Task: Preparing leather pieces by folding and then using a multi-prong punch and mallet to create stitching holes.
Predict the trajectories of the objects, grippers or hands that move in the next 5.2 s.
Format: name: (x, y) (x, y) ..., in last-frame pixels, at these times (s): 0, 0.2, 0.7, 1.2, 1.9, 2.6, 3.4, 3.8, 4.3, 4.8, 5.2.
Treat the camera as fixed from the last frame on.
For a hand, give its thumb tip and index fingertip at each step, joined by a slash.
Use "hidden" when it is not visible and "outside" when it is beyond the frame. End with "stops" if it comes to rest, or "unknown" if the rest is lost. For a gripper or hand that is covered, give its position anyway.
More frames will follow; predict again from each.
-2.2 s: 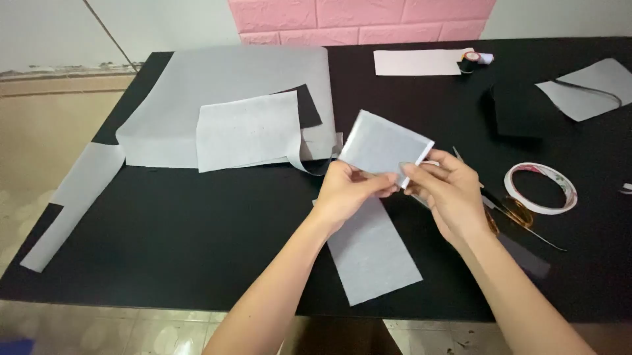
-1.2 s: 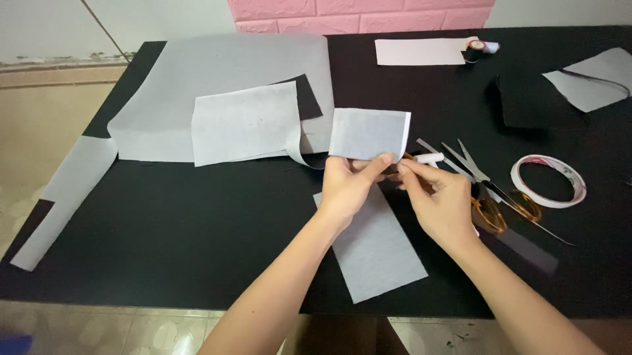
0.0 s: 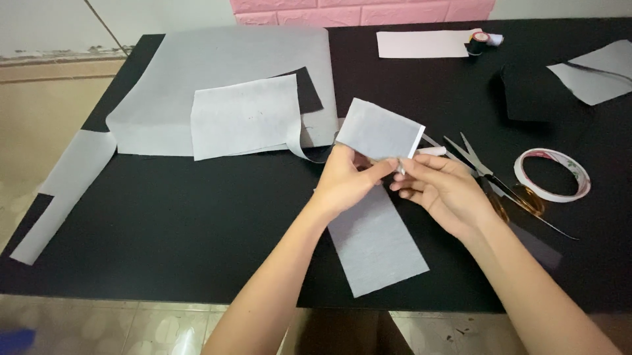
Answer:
small black leather piece with grey back: (380, 132) (385, 128) (390, 125) (390, 124) (392, 124) (393, 127) (382, 122) (370, 127) (372, 126) (383, 111) (379, 135)
white tape backing strip: (415, 146) (421, 141) (424, 142) (418, 147) (420, 145) (420, 145) (405, 141) (396, 154) (397, 156) (400, 153) (403, 150)
left hand: (396, 159)/(386, 144) (401, 169)/(393, 147) (404, 171)/(387, 149) (391, 171)/(374, 137) (398, 170)/(383, 129) (396, 169)/(375, 131) (391, 165)/(371, 132) (392, 168)/(372, 138) (391, 168)/(372, 139) (398, 164)/(386, 134) (383, 152)/(376, 124)
right hand: (405, 161)/(403, 164) (409, 155)/(405, 160) (409, 159)/(406, 159) (405, 162)/(399, 161) (407, 155)/(403, 157) (407, 157)/(403, 159) (403, 158)/(399, 155) (399, 165)/(399, 155) (404, 166)/(402, 156) (405, 167)/(398, 155) (415, 155)/(408, 147)

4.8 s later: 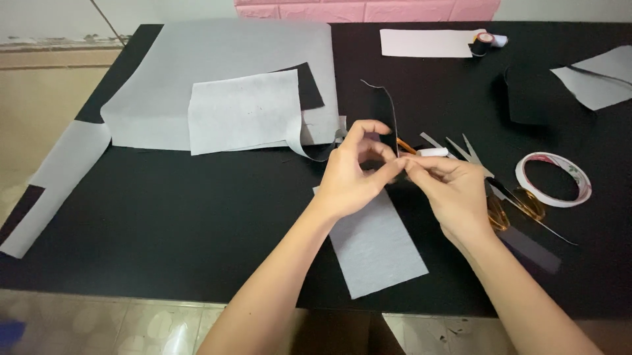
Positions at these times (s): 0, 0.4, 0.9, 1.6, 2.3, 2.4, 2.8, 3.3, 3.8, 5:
small black leather piece with grey back: (387, 110) (382, 134) (377, 140) (383, 144) (409, 197) (398, 207) (377, 244) (377, 254) stops
white tape backing strip: (403, 153) (406, 151) (624, 150) outside outside stops
left hand: (400, 164)/(389, 134) (386, 152)/(380, 123) (366, 139)/(366, 117) (369, 142)/(373, 123) (406, 187)/(406, 138) (401, 202)/(403, 176) (384, 233)/(382, 210) (383, 248)/(385, 220) (381, 243)/(387, 224) (381, 239)/(390, 227)
right hand: (407, 167)/(401, 155) (417, 156)/(411, 147) outside/(621, 159) outside (405, 189)/(430, 154) (400, 196)/(421, 165) (442, 237)/(443, 220) (434, 253)/(422, 227) (427, 254)/(416, 234) (418, 263)/(404, 254)

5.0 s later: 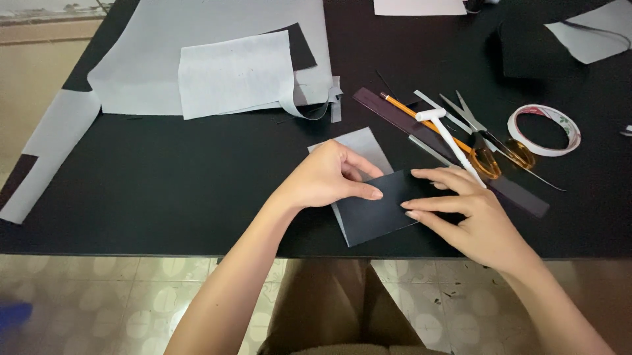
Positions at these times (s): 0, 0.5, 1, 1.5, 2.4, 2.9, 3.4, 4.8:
left hand: (379, 191)/(387, 181) (382, 195)/(386, 181) (375, 195)/(374, 163) (379, 228)/(388, 205) (346, 241)/(372, 208) (358, 238)/(370, 208) (359, 256)/(346, 153) (350, 247)/(331, 138)
right hand: (415, 214)/(401, 206) (414, 218)/(401, 206) (414, 218)/(399, 213) (414, 219)/(402, 213) (415, 221)/(402, 214) (361, 223)/(370, 175) (369, 233)/(367, 190) (325, 290)/(325, 212)

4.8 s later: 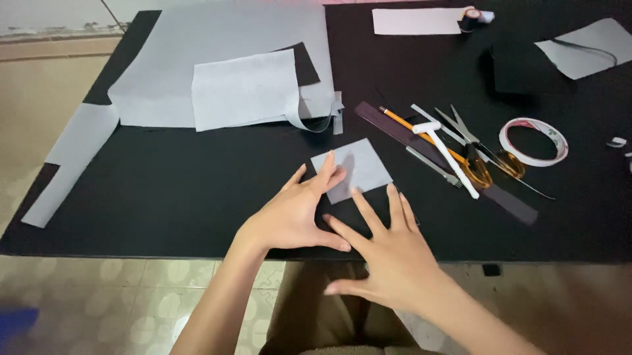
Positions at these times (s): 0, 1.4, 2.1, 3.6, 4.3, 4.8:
small black leather piece with grey back: (373, 219) (378, 218) (353, 211) (355, 231) (356, 234) (345, 240)
long grey leather rectangle: (358, 186) (358, 186) (336, 188) (342, 199) (345, 200) (349, 206)
left hand: (349, 250)/(331, 148) (333, 190)/(338, 160) (348, 215)/(349, 191) (347, 174)/(352, 173) (347, 167)/(349, 168) (351, 176)/(359, 168)
right hand: (326, 291)/(326, 217) (354, 241)/(361, 200) (398, 215)/(379, 214) (382, 216)/(376, 196) (381, 219)/(373, 218) (381, 251)/(396, 264)

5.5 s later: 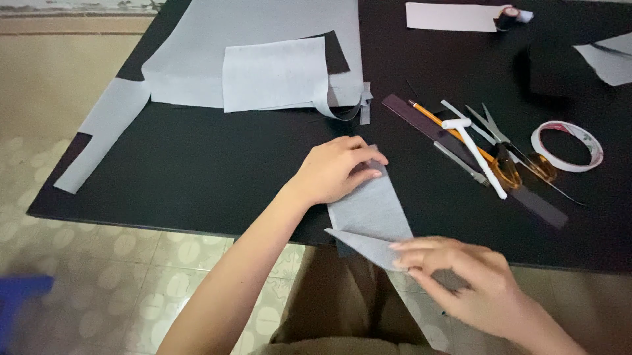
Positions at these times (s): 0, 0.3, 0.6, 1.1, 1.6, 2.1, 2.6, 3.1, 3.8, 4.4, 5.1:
small black leather piece with grey back: (373, 250) (368, 227) (369, 224) (370, 223) (372, 221) (377, 226) (381, 230) (377, 228) (379, 226) (379, 228) (389, 233)
long grey leather rectangle: (366, 202) (361, 194) (359, 192) (358, 190) (359, 190) (359, 188) (364, 192) (363, 187) stops
left hand: (378, 174)/(385, 163) (373, 159)/(382, 157) (364, 148)/(381, 144) (341, 178)/(354, 169) (340, 208)/(339, 192) (324, 189)/(342, 181) (332, 198)/(343, 179) (331, 199)/(341, 178) (331, 199)/(342, 178) (330, 196)/(342, 176) (328, 196)/(345, 182)
right hand: (409, 268)/(410, 271) (389, 218)/(399, 205) (384, 216)/(382, 185) (377, 220)/(378, 184) (372, 199)/(379, 196) (356, 209)/(356, 215) (360, 220)/(356, 218) (345, 205)/(346, 211) (353, 211)/(346, 211) (348, 209)/(345, 209) (361, 221)/(359, 220)

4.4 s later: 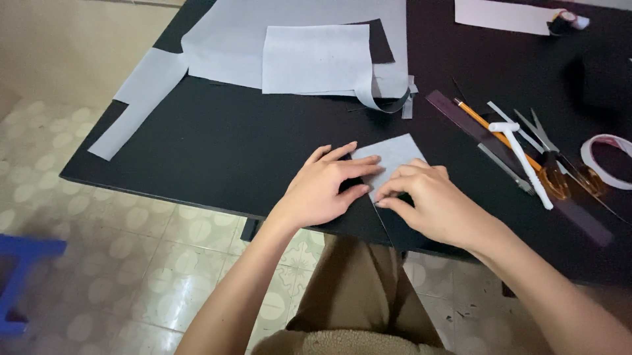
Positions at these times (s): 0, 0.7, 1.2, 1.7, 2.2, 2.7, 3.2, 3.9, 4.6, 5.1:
small black leather piece with grey back: (415, 227) (426, 232) (436, 234) (476, 264) (468, 283) (467, 287) (472, 292) (454, 221) (426, 172) (442, 175)
long grey leather rectangle: (403, 181) (407, 184) (410, 189) (415, 191) (413, 196) (412, 197) (411, 193) (418, 178) stops
left hand: (367, 189)/(381, 170) (366, 188)/(384, 176) (366, 189)/(387, 176) (366, 185)/(385, 175) (383, 211)/(383, 176) (381, 210)/(382, 175) (382, 190)/(381, 174) (472, 238)/(499, 209) (402, 173)/(388, 154) (470, 162)/(436, 135)
right hand: (384, 204)/(380, 203) (397, 217)/(395, 216) (427, 243)/(424, 252) (477, 286)/(457, 302) (445, 326)/(448, 321) (454, 328)/(448, 326) (458, 320)/(458, 332) (494, 225)/(475, 232) (460, 190)/(462, 160) (480, 187)/(472, 165)

